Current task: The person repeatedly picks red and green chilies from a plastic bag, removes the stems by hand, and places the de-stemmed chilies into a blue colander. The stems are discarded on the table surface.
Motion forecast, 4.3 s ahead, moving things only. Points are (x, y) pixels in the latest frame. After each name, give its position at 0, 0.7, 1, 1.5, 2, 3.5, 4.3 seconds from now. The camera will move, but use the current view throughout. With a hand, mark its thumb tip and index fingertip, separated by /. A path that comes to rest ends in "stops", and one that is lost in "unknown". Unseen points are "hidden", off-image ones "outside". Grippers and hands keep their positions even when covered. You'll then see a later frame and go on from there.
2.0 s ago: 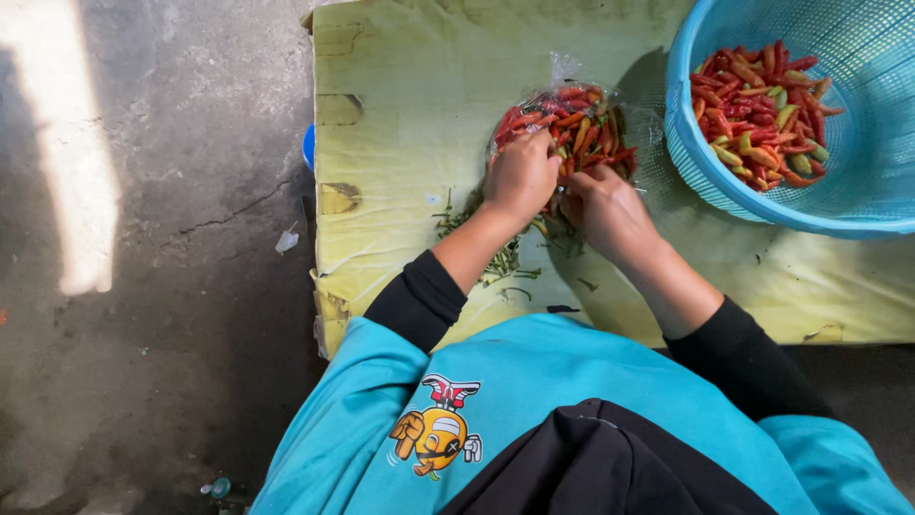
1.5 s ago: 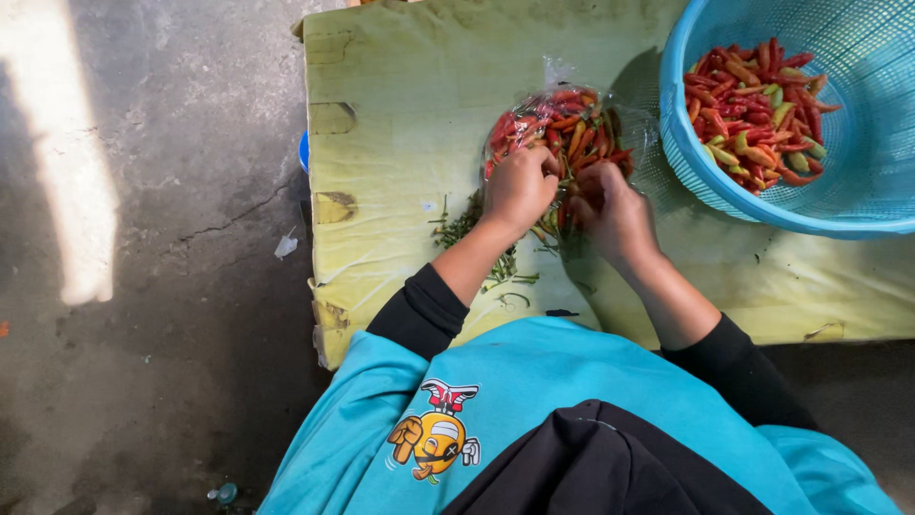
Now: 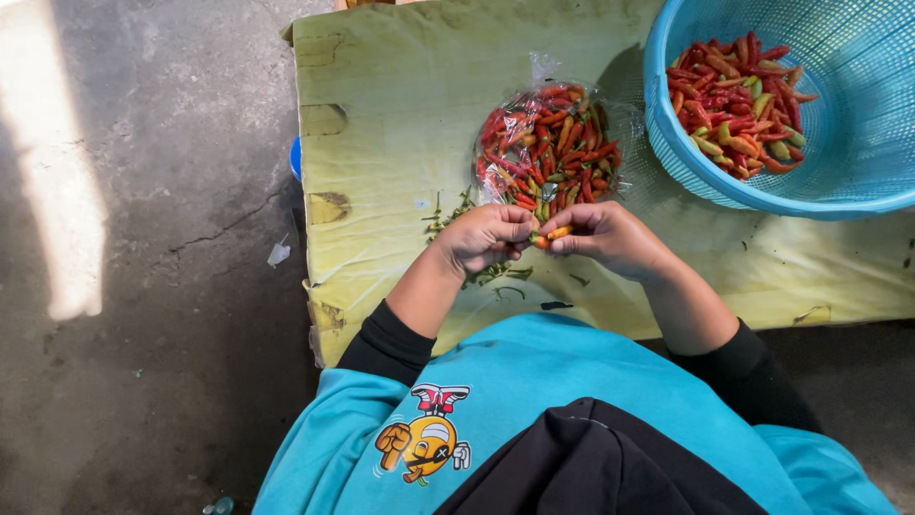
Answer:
small orange chilies: (552, 235) (740, 139) hidden hidden hidden hidden hidden
bunch of red and yellow chilies: hidden hidden hidden (555, 200) (554, 189) (540, 180) (548, 183)
left hand: (530, 222)/(531, 231) (483, 215)/(484, 203) (555, 216)/(530, 209) (545, 217)/(532, 203) (549, 207)/(537, 192) (542, 194)/(540, 198) (547, 195)/(553, 195)
right hand: (555, 244)/(545, 234) (697, 132)/(696, 114) (577, 208)/(580, 196) (556, 216)/(556, 198) (560, 206)/(554, 187) (573, 194)/(565, 173) (574, 192)/(568, 183)

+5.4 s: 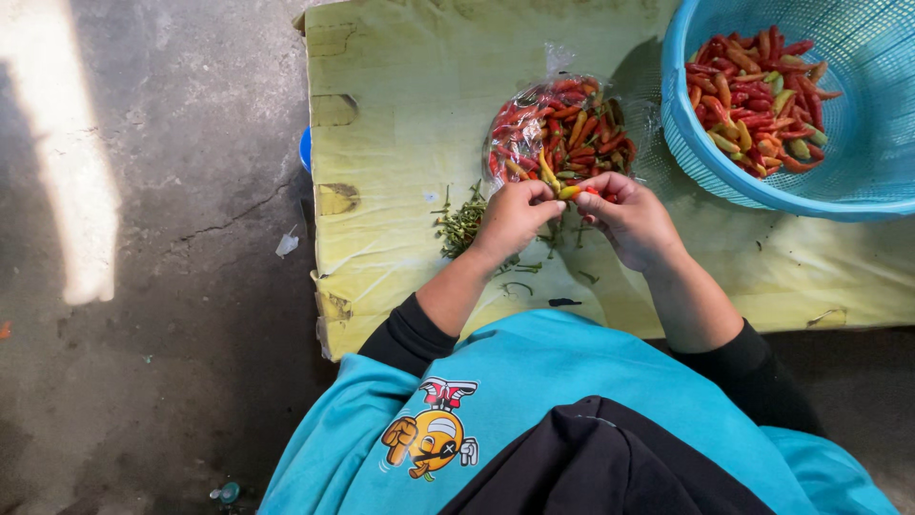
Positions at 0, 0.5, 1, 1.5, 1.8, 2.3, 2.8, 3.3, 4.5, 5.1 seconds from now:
bunch of red and yellow chilies: (566, 187) (576, 201) (579, 207) (593, 189) (627, 188) hidden hidden hidden hidden hidden
left hand: (560, 207)/(552, 209) (564, 215)/(563, 214) (570, 226)/(570, 218) (557, 220)/(557, 208) (530, 216)/(536, 209) (537, 179)/(549, 169) (515, 179)/(528, 159) (514, 189)/(522, 168) (547, 174)/(555, 153) (571, 174)/(566, 169)
right hand: (585, 196)/(583, 190) (597, 192)/(581, 192) (594, 190)/(581, 200) (585, 193)/(578, 193) (646, 159)/(627, 166) (630, 147)/(628, 110) (576, 183)/(557, 144) (586, 183)/(579, 156) (612, 151)/(604, 147) (612, 162)/(602, 151)

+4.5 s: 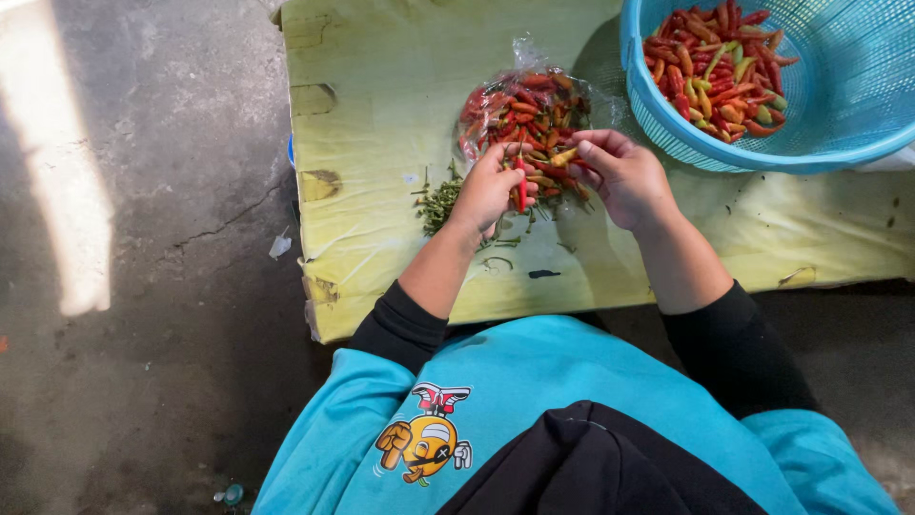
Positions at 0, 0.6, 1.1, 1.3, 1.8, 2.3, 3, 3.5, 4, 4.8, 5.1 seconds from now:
handful of red and orange chilies: (540, 167) (549, 172) (543, 188) (543, 184) (545, 174) (543, 184) (547, 184) (544, 186) (550, 181) (557, 193) (561, 180)
left hand: (524, 169)/(531, 146) (547, 168)/(542, 163) (531, 171)/(535, 167) (537, 162)/(541, 160) (540, 166)/(544, 165) (530, 165)/(535, 164) (532, 170)/(532, 167) (541, 176)/(534, 169) (552, 183)/(542, 185) (536, 165)/(554, 160) (541, 165)/(547, 156)
right hand: (587, 143)/(579, 139) (587, 154)/(578, 144) (576, 170)/(559, 163) (564, 167)/(549, 163) (564, 157)/(555, 149) (568, 164)/(557, 161) (570, 168)/(543, 161) (560, 178)/(538, 163) (564, 163)/(553, 152) (541, 189)/(530, 170) (550, 178)/(540, 174)

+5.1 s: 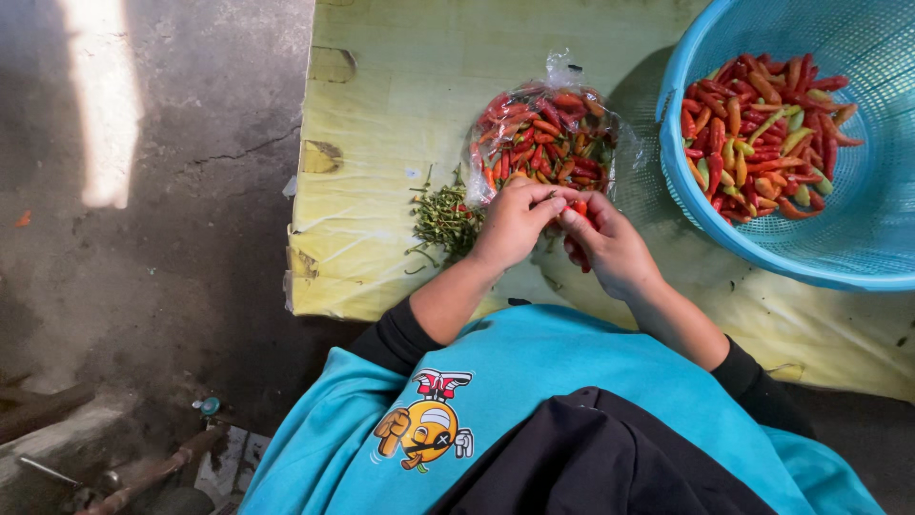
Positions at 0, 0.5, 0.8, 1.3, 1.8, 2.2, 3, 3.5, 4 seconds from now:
handful of red and orange chilies: (578, 217) (586, 218) (591, 216) (603, 208) (812, 130) hidden hidden hidden hidden
left hand: (561, 200)/(569, 190) (561, 208)/(561, 207) (552, 204)/(555, 206) (562, 215)/(565, 204) (505, 201)/(513, 191) (518, 187)/(526, 173) (556, 187)/(548, 175) (556, 198)/(552, 189) (557, 184)/(559, 187)
right hand: (567, 214)/(558, 206) (571, 227)/(574, 220) (578, 226)/(580, 217) (589, 217)/(597, 205) (770, 147)/(774, 140) (592, 184)/(577, 166) (575, 190)/(570, 174) (578, 191)/(572, 177) (595, 184)/(582, 177)

